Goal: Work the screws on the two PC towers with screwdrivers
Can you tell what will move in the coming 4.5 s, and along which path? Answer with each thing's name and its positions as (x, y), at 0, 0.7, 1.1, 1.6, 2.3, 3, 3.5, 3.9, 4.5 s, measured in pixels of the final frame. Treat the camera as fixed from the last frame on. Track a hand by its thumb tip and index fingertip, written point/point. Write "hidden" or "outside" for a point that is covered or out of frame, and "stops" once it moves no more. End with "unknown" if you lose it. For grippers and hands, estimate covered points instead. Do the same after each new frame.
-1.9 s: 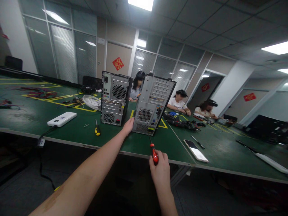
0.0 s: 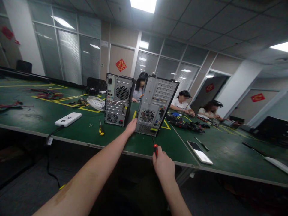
right hand: (155, 153)/(157, 151) (154, 152)/(156, 152) (155, 151)/(157, 153) (156, 150)/(157, 153) (157, 152)/(158, 152) (156, 151)/(159, 155) (159, 148)/(158, 152) (157, 153)/(156, 148) (155, 152)/(157, 151)

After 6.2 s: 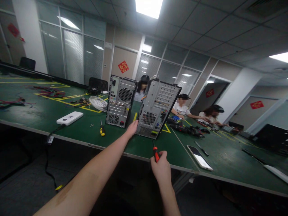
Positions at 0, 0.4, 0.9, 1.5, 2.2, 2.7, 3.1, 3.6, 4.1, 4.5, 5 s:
right hand: (155, 156)/(158, 154) (155, 155)/(157, 155) (154, 154)/(155, 153) (154, 154)/(156, 155) (155, 154)/(157, 155) (155, 153)/(157, 155) (156, 153)/(157, 155) (158, 152)/(157, 157) (157, 158)/(158, 160) (153, 158)/(153, 161) (155, 159)/(155, 162)

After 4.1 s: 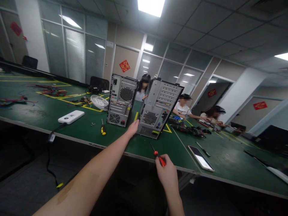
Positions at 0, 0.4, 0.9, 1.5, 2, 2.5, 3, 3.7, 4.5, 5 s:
red and black screwdriver: (157, 155) (153, 156) (156, 157) (159, 162) (157, 162) (157, 162) (157, 162) (156, 161) (151, 152) (144, 149)
left hand: (138, 119)/(140, 121) (138, 119)/(140, 121) (135, 118)/(136, 119) (143, 142)/(144, 138) (143, 142)/(143, 142) (142, 141)/(143, 142) stops
right hand: (158, 158)/(159, 161) (154, 158)/(154, 161) (156, 159)/(156, 162) (158, 165)/(158, 166) (157, 165)/(157, 166) (157, 166)/(157, 166) (157, 166)/(157, 166) (157, 165)/(156, 162) (151, 156)/(151, 156) (144, 152)/(145, 152)

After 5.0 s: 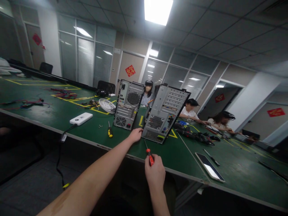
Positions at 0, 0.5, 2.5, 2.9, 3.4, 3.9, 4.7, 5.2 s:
red and black screwdriver: (149, 154) (149, 152) (149, 152) (149, 152) (147, 151) (146, 149) (145, 147) (146, 151)
right hand: (149, 156)/(150, 157) (150, 155)/(150, 155) (149, 155)/(150, 155) (149, 155)/(150, 155) (147, 155)/(148, 152) (146, 155)/(145, 151) (143, 151)/(141, 151) (145, 157)/(144, 148)

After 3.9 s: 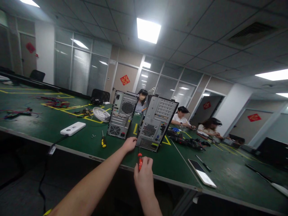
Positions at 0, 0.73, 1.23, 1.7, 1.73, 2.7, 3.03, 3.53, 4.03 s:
right hand: (140, 164)/(138, 160) (137, 160)/(134, 160) (139, 166)/(138, 157) (138, 168)/(136, 162) (138, 169)/(136, 161) (137, 171)/(135, 163) (135, 170)/(135, 163) (135, 170)/(133, 163) (135, 172)/(133, 163)

